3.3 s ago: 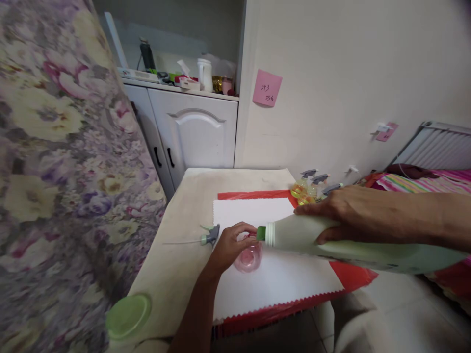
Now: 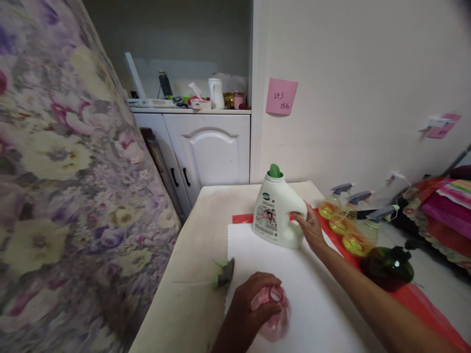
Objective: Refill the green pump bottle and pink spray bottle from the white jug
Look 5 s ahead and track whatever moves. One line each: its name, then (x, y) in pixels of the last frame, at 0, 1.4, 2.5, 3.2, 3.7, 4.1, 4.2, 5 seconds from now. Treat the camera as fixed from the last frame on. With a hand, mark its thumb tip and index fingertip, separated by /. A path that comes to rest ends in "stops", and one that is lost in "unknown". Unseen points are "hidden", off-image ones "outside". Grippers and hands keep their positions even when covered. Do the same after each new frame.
translucent pink spray bottle: (272, 312) (313, 324) (311, 318) (314, 320) (321, 325) (341, 349) (343, 350) (362, 346)
grey and green spray trigger head with tube: (225, 275) (225, 277) (263, 274) (332, 281) (327, 294) (344, 300) (349, 302) (369, 299)
left hand: (280, 308)/(281, 288) (213, 276)/(220, 264) (276, 305)/(261, 271) (365, 310)/(336, 279) (355, 322)/(330, 295) (381, 339)/(351, 309) (388, 344)/(357, 312) (406, 328)/(381, 313)
right hand: (293, 213)/(297, 198) (312, 348)/(315, 289) outside/(316, 286) outside/(318, 287) outside/(320, 289) outside/(332, 300) outside/(336, 302) outside/(354, 303)

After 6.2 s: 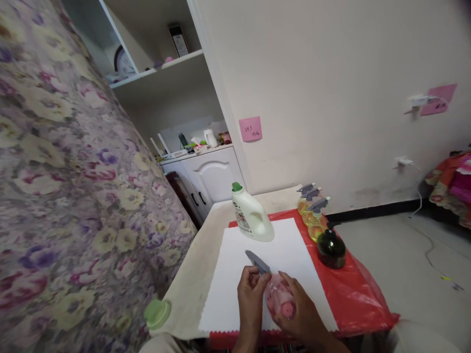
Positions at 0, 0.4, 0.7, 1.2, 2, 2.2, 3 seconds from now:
grey and green spray trigger head with tube: (259, 264) (262, 263) (264, 261) (266, 260) (269, 259) stops
left hand: (269, 274)/(264, 274) (270, 274)/(267, 272) (270, 274)/(269, 265) stops

